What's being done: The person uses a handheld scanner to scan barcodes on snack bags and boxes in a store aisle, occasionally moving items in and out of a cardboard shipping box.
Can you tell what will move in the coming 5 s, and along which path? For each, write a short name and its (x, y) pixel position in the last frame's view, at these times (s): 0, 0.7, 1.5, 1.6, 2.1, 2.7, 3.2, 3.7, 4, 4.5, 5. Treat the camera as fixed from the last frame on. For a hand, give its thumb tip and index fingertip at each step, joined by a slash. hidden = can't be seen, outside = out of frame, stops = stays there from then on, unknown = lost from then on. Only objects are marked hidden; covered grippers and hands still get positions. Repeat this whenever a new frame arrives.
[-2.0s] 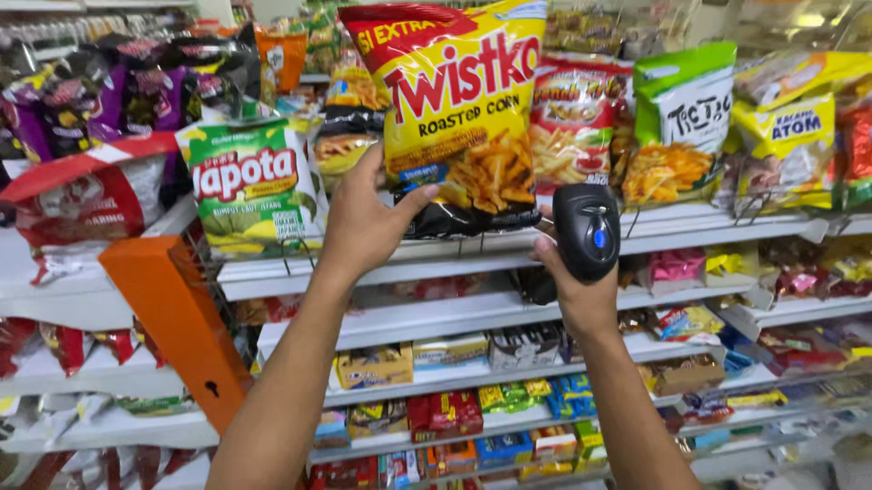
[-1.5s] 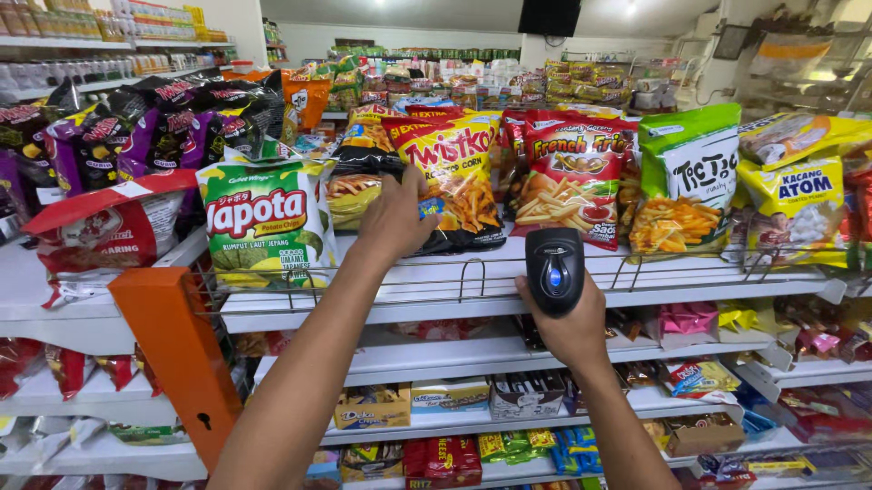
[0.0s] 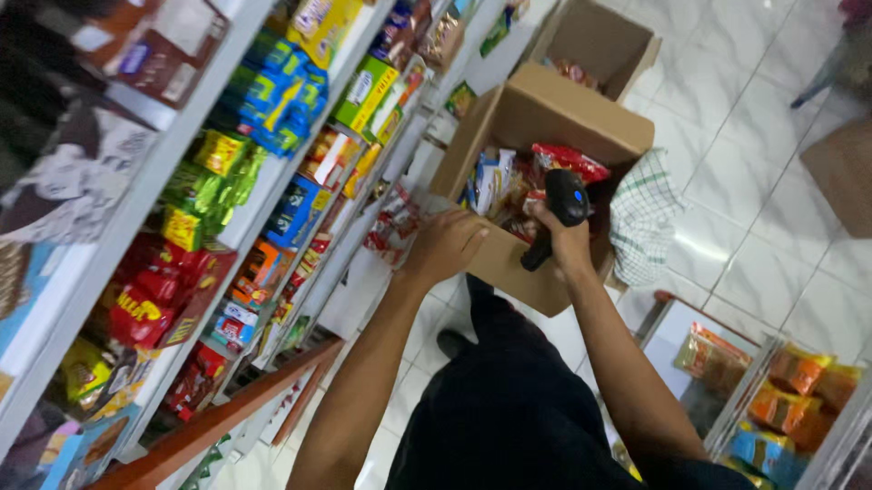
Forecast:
black handheld barcode scanner: (565, 200) (518, 225) (555, 217) (578, 212) (627, 209) (458, 232) (513, 302) (680, 288) (686, 287) (715, 286) (636, 256)
red French Fries snack bag: (522, 207) (548, 210) (533, 178) (529, 190) (534, 209) (434, 294) (441, 286) (571, 259) (580, 254) (565, 267) (550, 247)
white and green checkered cloth: (644, 218) (644, 218) (644, 218) (644, 218) (612, 212) (452, 280) (490, 277) (643, 308) (640, 269) (650, 257) (612, 244)
left hand: (485, 235)/(483, 231) (499, 263)/(496, 246) (519, 195)/(518, 185) (527, 202)/(521, 186) (521, 219)/(511, 197) (447, 301)/(424, 260) (450, 310)/(426, 261) (539, 254)/(551, 241) (565, 247)/(560, 211) (561, 233)/(575, 221) (555, 219)/(579, 218)
right hand: (534, 207)/(538, 202) (524, 244)/(528, 218) (547, 244)/(549, 208) (564, 231)/(576, 217) (615, 229)/(633, 212) (440, 249)/(455, 215) (493, 315)/(518, 271) (635, 294)/(637, 268) (637, 295)/(657, 268) (666, 273)/(695, 255) (611, 274)/(626, 248)

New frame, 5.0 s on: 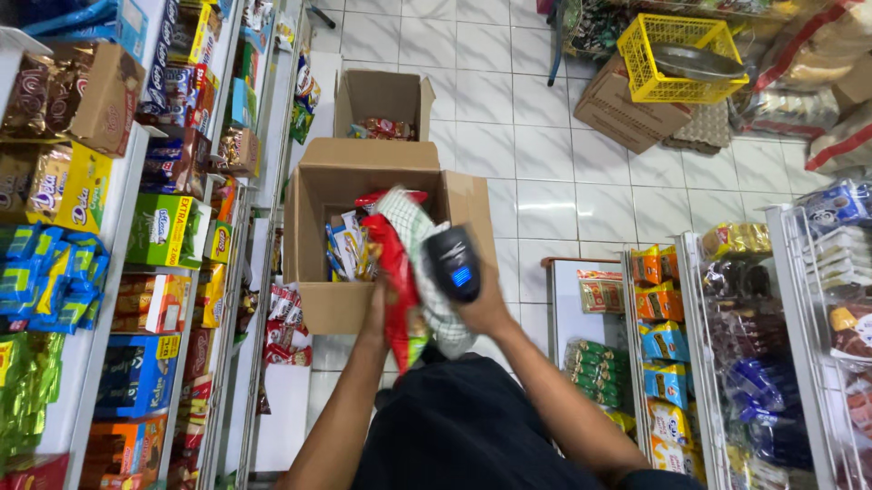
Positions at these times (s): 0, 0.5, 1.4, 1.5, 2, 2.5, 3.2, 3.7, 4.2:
black handheld barcode scanner: (454, 264) (444, 258) (434, 265) (436, 260) (404, 255) (313, 269) (173, 362) (142, 381) (115, 420)
red French Fries snack bag: (395, 289) (370, 297) (355, 290) (358, 283) (346, 297) (219, 357) (165, 487) outside outside
white and green checkered cloth: (425, 265) (418, 273) (447, 224) (453, 222) (458, 238) stops
left hand: (382, 263)/(409, 250) (373, 276)/(400, 264) (342, 264)/(362, 255) (339, 266)/(360, 257) (326, 276)/(346, 260) (189, 384)/(152, 370) outside outside outside
right hand: (442, 290)/(443, 261) (429, 279)/(439, 250) (451, 275)/(436, 245) (450, 274)/(436, 243) (389, 280)/(392, 261) (288, 321)/(285, 282) (182, 420)/(166, 402) (165, 449)/(147, 414) (141, 478)/(125, 454)

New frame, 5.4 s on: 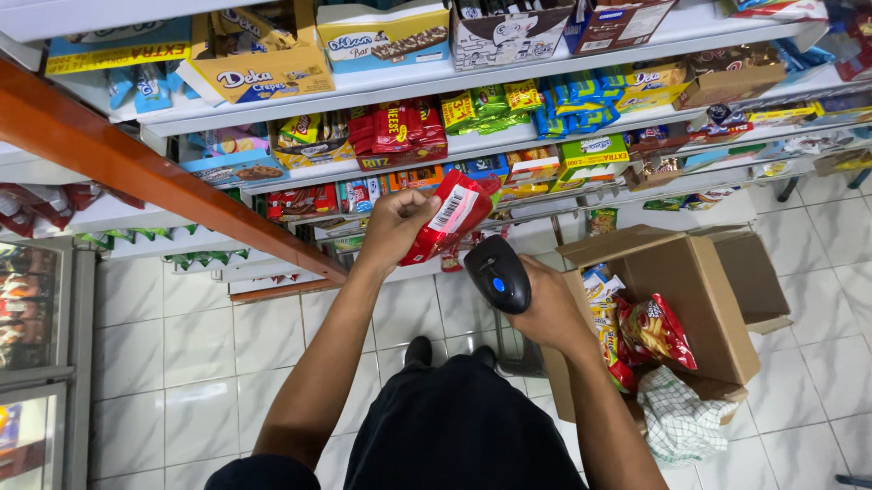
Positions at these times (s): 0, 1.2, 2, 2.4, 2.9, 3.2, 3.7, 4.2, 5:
black handheld barcode scanner: (497, 274) (612, 250) (839, 19) hidden hidden hidden hidden hidden outside
red French Fries snack bag: (447, 220) (539, 235) outside hidden hidden hidden hidden hidden hidden
left hand: (437, 201)/(435, 217) (508, 290)/(498, 257) (540, 74)/outside unknown
right hand: (500, 298)/(498, 276) (569, 273)/(566, 255) (712, 42)/outside outside unknown

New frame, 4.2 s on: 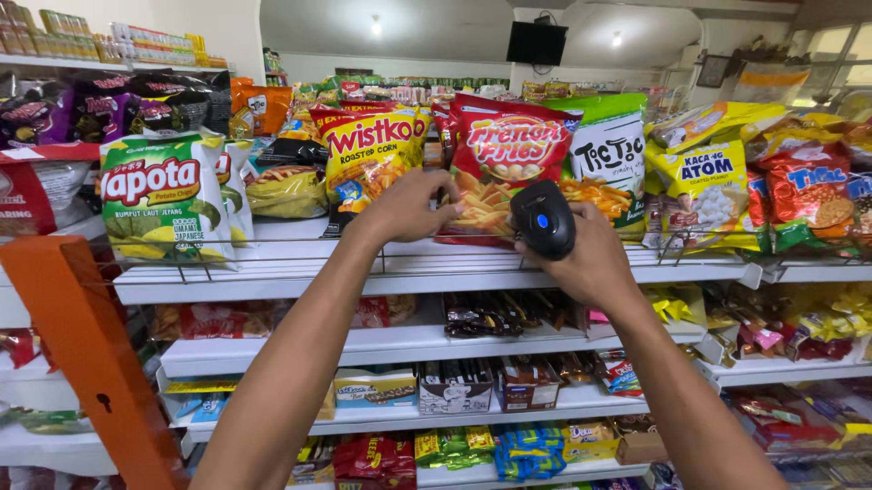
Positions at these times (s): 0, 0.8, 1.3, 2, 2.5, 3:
black handheld barcode scanner: (544, 219) (559, 231) (623, 246) (559, 247) (634, 344) outside
red French Fries snack bag: (504, 166) (500, 182) (496, 181) (509, 167) (480, 214) hidden
left hand: (460, 212)/(452, 199) (504, 190)/(496, 163) (594, 206)/(605, 169) (522, 228)/(529, 206) (557, 362)/(565, 331) outside
right hand: (518, 253)/(525, 217) (552, 266)/(556, 221) (615, 280)/(623, 256) (548, 282)/(541, 224) (590, 365)/(601, 318) outside

